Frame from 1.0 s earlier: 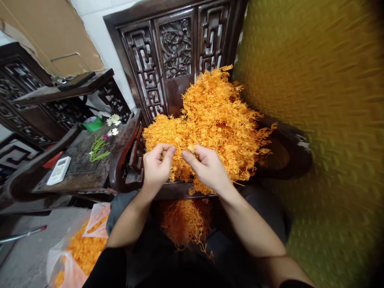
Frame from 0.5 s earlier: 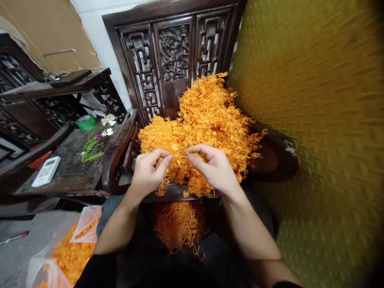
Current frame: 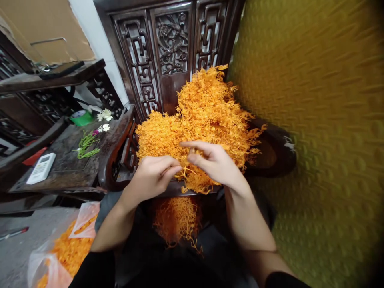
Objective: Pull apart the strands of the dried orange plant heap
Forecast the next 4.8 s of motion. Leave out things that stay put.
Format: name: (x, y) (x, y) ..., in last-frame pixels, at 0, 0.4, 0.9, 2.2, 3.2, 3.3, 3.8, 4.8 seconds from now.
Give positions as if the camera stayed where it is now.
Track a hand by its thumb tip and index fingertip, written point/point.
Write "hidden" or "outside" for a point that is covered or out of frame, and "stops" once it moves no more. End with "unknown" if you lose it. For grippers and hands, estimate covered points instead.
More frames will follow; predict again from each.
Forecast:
branching dried orange sprig: (184, 170) (182, 163) (160, 167) (141, 139) (172, 152) (171, 154) (170, 161) (172, 162)
left hand: (180, 167)/(178, 172) (179, 160)/(175, 166) (163, 144)/(161, 150) (145, 129)/(135, 127) (152, 170)/(158, 163) (148, 145)/(157, 141) (168, 150)/(159, 148) (173, 147)/(162, 150)

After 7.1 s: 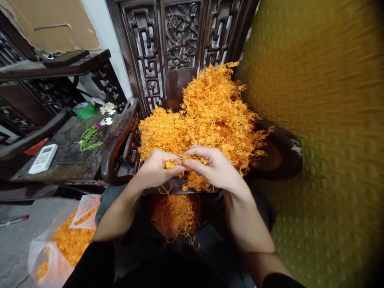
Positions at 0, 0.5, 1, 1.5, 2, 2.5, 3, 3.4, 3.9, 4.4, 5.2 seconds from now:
branching dried orange sprig: (174, 166) (173, 161) (166, 165) (149, 159) (151, 173) (166, 172) (162, 166) (163, 163) (162, 166) (148, 150) (163, 173)
left hand: (187, 166)/(182, 171) (179, 158)/(178, 161) (175, 158)/(175, 160) (150, 128)/(150, 133) (130, 140)/(135, 148) (158, 157)/(162, 150) (170, 154)/(167, 149) (173, 154)/(167, 152) (181, 159)/(171, 157) (160, 137)/(152, 139) (177, 159)/(171, 161)
right hand: (183, 159)/(180, 159) (188, 154)/(182, 148) (174, 163)/(176, 169) (193, 162)/(199, 166) (161, 169)/(171, 178) (164, 168)/(169, 174) (166, 181)/(168, 185) (175, 160)/(172, 145) (179, 151)/(181, 154) (197, 147)/(199, 149) (192, 145)/(194, 151)

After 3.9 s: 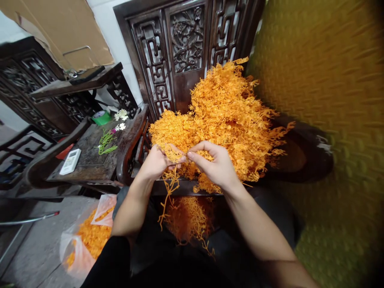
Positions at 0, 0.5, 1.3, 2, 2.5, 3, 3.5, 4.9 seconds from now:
branching dried orange sprig: (172, 166) (158, 152) (173, 174) (172, 168) (169, 164) (166, 162) (167, 162) (56, 169)
left hand: (190, 159)/(180, 158) (168, 139)/(161, 141) (185, 160)/(180, 162) (182, 154)/(177, 161) (177, 148)/(176, 152) (174, 151)/(172, 155) (176, 142)/(175, 148) (36, 145)/(47, 152)
right hand: (188, 152)/(189, 155) (205, 148)/(207, 149) (201, 146)/(204, 151) (198, 150)/(197, 150) (211, 149)/(206, 145) (210, 152)/(212, 156) (191, 156)/(191, 149) (161, 127)/(168, 121)

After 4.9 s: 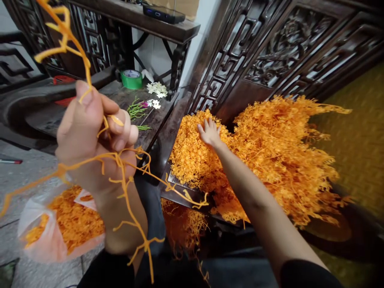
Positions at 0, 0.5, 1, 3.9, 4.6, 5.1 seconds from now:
branching dried orange sprig: (111, 148) (126, 146) (123, 147) hidden hidden hidden
leafy dried orange sprig: hidden hidden hidden hidden (297, 142) outside
left hand: (86, 80)/(116, 111) (102, 76)/(133, 110) (97, 79)/(128, 108) (269, 187)/(271, 184) (296, 167)/(293, 156) (284, 171)/(291, 153)
right hand: (198, 124)/(204, 120) (186, 132)/(193, 124) (217, 109)/(213, 105) (273, 238)/(256, 215) (293, 148)/(293, 143) outside

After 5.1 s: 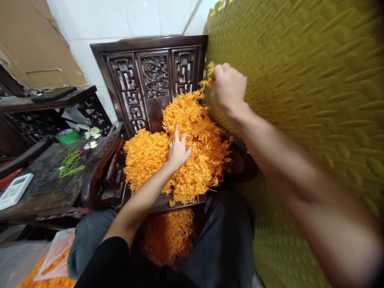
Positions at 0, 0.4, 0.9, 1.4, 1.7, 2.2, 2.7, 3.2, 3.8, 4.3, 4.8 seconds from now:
leafy dried orange sprig: (205, 86) (239, 35) (142, 144) (115, 174) (137, 175) (145, 179) (153, 187) (152, 175) (141, 177) (148, 174) (154, 167)
left hand: (191, 146)/(188, 134) (172, 129)/(172, 124) (149, 153)/(137, 129) (124, 157)/(128, 158) (136, 167)/(139, 169) (150, 171)/(151, 175) (154, 178)/(151, 186) (149, 157)/(148, 160) (134, 150)/(135, 157) (149, 156)/(145, 151) (155, 164)/(148, 149)
right hand: (214, 78)/(213, 76) (231, 7)/(222, 2) (139, 151)/(137, 136) (132, 154)/(132, 153) (145, 166)/(140, 155) (156, 172)/(151, 164) (166, 169)/(157, 171) (158, 166)/(152, 163) (151, 180)/(161, 192) (151, 170)/(153, 160) (145, 179)/(155, 155)

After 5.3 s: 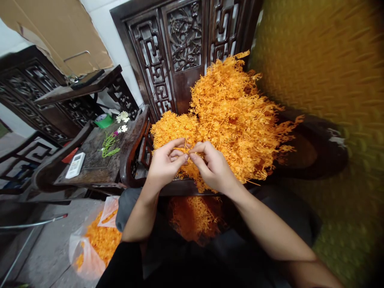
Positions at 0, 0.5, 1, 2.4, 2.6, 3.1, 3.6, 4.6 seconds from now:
leafy dried orange sprig: (189, 160) (182, 171) (183, 177) (178, 173) (183, 176) (180, 161) (182, 165) (175, 175)
left hand: (190, 156)/(188, 142) (169, 148)/(176, 148) (170, 146)/(165, 135) (167, 138)/(170, 131) (169, 139)/(172, 128) (162, 134)/(158, 135) (180, 145)/(176, 146) (174, 153)/(169, 148)
right hand: (191, 155)/(190, 154) (193, 170)/(187, 169) (202, 151)/(203, 152) (182, 165)/(174, 155) (184, 163)/(178, 159) (193, 163)/(192, 165) (187, 156)/(188, 159) (198, 141)/(192, 142)

